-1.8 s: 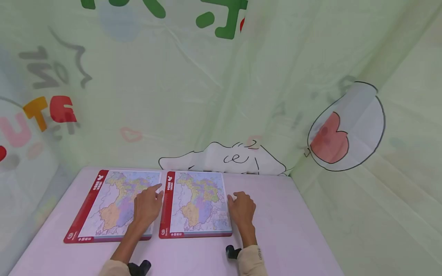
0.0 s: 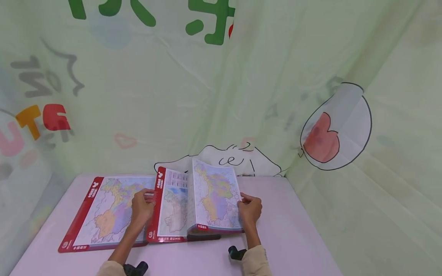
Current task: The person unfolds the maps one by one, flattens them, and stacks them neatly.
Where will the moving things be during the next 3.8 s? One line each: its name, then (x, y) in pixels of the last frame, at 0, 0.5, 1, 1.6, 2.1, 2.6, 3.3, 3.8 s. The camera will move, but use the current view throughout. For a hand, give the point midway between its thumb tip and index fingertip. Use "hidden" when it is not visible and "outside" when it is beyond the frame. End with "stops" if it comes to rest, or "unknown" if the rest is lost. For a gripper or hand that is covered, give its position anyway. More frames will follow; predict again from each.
red-edged folding map: (197, 202) (204, 201) (205, 203) stops
red-edged folding map: (112, 212) (112, 212) (112, 212) (112, 212) (112, 212) (112, 212) (105, 212) (107, 236)
left hand: (165, 195) (146, 193) (137, 194) (130, 194) (129, 197) (117, 198) (115, 213) (113, 229)
right hand: (251, 196) (273, 200) (283, 202) (294, 204) (296, 207) (284, 195) (182, 220) (181, 218)

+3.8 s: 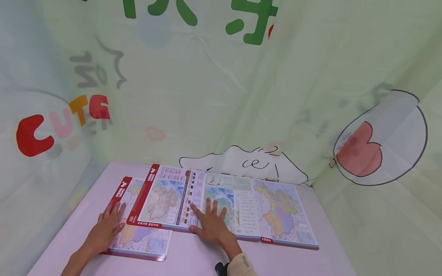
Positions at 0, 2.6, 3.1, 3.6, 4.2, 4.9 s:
red-edged folding map: (135, 222) (115, 261) (114, 263) (162, 232) (203, 207) (209, 203)
left hand: (138, 215) (94, 244) unknown
right hand: (200, 214) (177, 253) (181, 259) (213, 229) (244, 209) (247, 202)

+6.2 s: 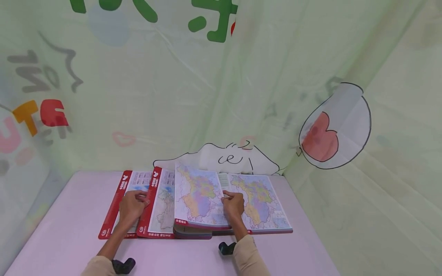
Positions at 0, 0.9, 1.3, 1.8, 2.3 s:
red-edged folding map: (186, 199) (199, 198) (201, 199) (204, 204) (203, 205)
left hand: (158, 197) (132, 196) stops
right hand: (234, 195) (273, 199) (281, 201) (291, 201) (296, 200)

